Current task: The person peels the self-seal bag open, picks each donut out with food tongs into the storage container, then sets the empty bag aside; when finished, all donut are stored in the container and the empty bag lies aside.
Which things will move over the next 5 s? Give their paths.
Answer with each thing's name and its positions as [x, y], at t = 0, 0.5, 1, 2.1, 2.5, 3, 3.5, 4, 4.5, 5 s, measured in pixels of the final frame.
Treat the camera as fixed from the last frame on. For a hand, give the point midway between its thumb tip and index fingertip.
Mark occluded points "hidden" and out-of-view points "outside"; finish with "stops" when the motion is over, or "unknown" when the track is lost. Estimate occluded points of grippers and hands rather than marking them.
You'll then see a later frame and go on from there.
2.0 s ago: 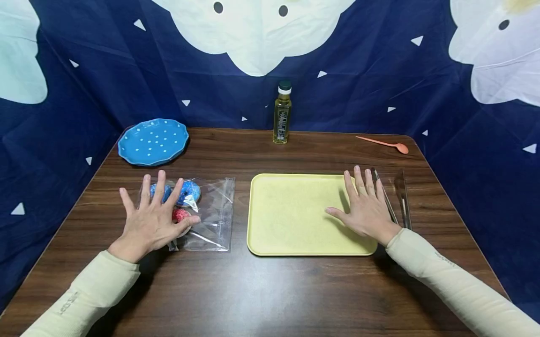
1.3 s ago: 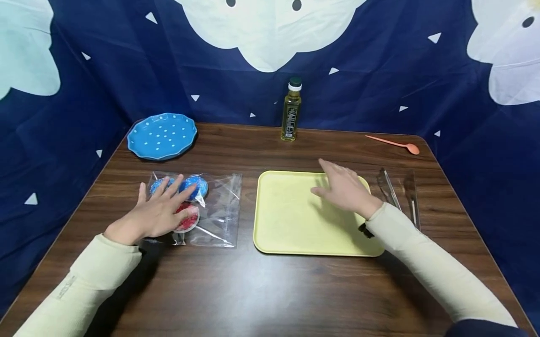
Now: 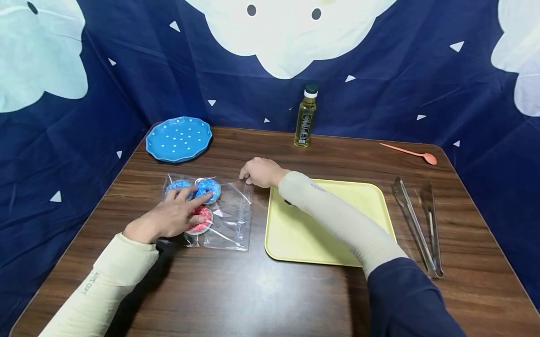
right hand: [236, 181] [242, 179] [247, 175] [242, 176] [231, 184] [242, 183] [243, 187] [235, 199] [249, 200] [233, 217]

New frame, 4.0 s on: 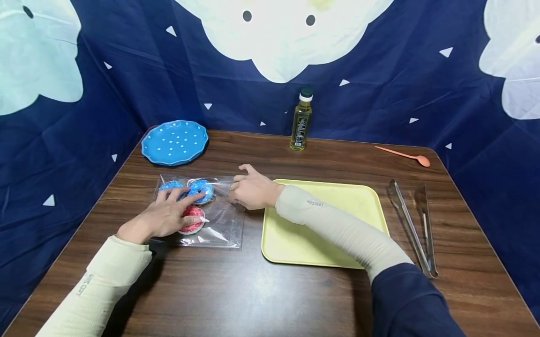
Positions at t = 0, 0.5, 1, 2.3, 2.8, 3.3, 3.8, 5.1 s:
right hand: [232, 202] [245, 202] [229, 220] [234, 230] [248, 238] [282, 232] [322, 226] [413, 225]

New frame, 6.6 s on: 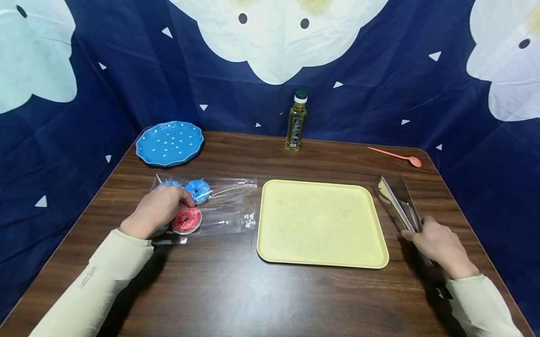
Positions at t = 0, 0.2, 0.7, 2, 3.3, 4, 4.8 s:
metal food tongs: [405, 215] [399, 207] [367, 191] [301, 198] [258, 200] [252, 201] [237, 196]
left hand: [182, 208] [182, 209] [181, 207] [181, 199] [182, 194] stops
right hand: [406, 230] [401, 223] [372, 201] [311, 202] [272, 205] [268, 206] [254, 202]

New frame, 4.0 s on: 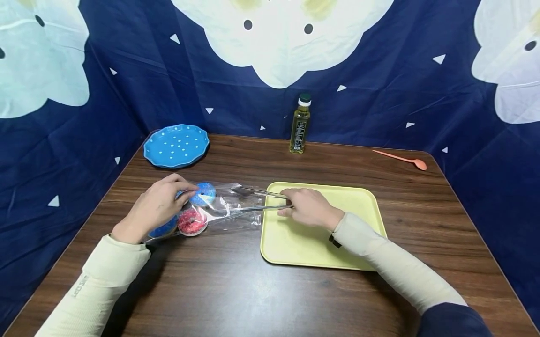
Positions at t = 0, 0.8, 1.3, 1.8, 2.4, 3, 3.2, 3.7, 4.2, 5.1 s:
metal food tongs: [256, 202] [241, 196] [243, 198] [259, 209] [255, 206] [290, 206] [300, 207] [323, 206] [332, 207] [338, 204]
blue frosted donut: [202, 195] [202, 195] [208, 196] [219, 204] [223, 206] [251, 201] [261, 201] [284, 197] [295, 196] [299, 194]
right hand: [272, 208] [258, 203] [262, 204] [277, 215] [274, 215] [306, 219] [316, 222] [334, 221] [344, 219] [350, 217]

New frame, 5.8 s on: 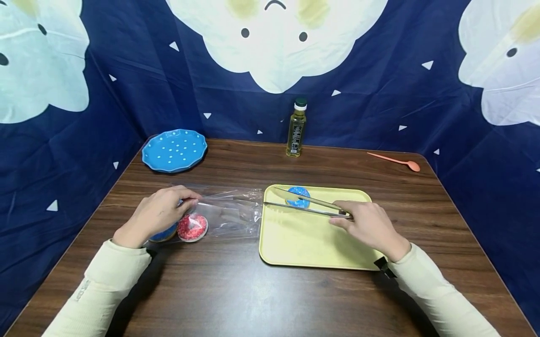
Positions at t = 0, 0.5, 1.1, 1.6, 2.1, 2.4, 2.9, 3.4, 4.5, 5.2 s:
metal food tongs: [310, 203] [286, 210] [260, 215] [240, 214] [250, 212] [251, 213] [245, 210] [273, 211] [333, 208] [369, 212]
red frosted donut: [192, 227] [192, 227] [192, 227] [192, 227] [208, 219] [212, 218] [209, 214] [231, 211] [290, 197] [328, 194]
right hand: [324, 217] [302, 216] [274, 220] [251, 213] [265, 215] [268, 219] [264, 217] [285, 215] [348, 221] [382, 226]

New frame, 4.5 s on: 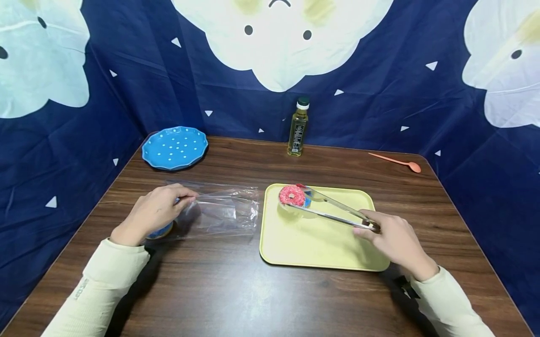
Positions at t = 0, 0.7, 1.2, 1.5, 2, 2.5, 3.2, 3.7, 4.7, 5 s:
metal food tongs: [335, 209] [370, 213] [378, 218] [381, 218] [380, 216] [363, 203] [316, 199] [283, 207] [258, 211] [246, 206]
red frosted donut: [292, 197] [330, 195] [341, 199] stops
right hand: [350, 222] [383, 228] [392, 234] [396, 234] [395, 232] [377, 216] [331, 210] [295, 213] [275, 220] [255, 212]

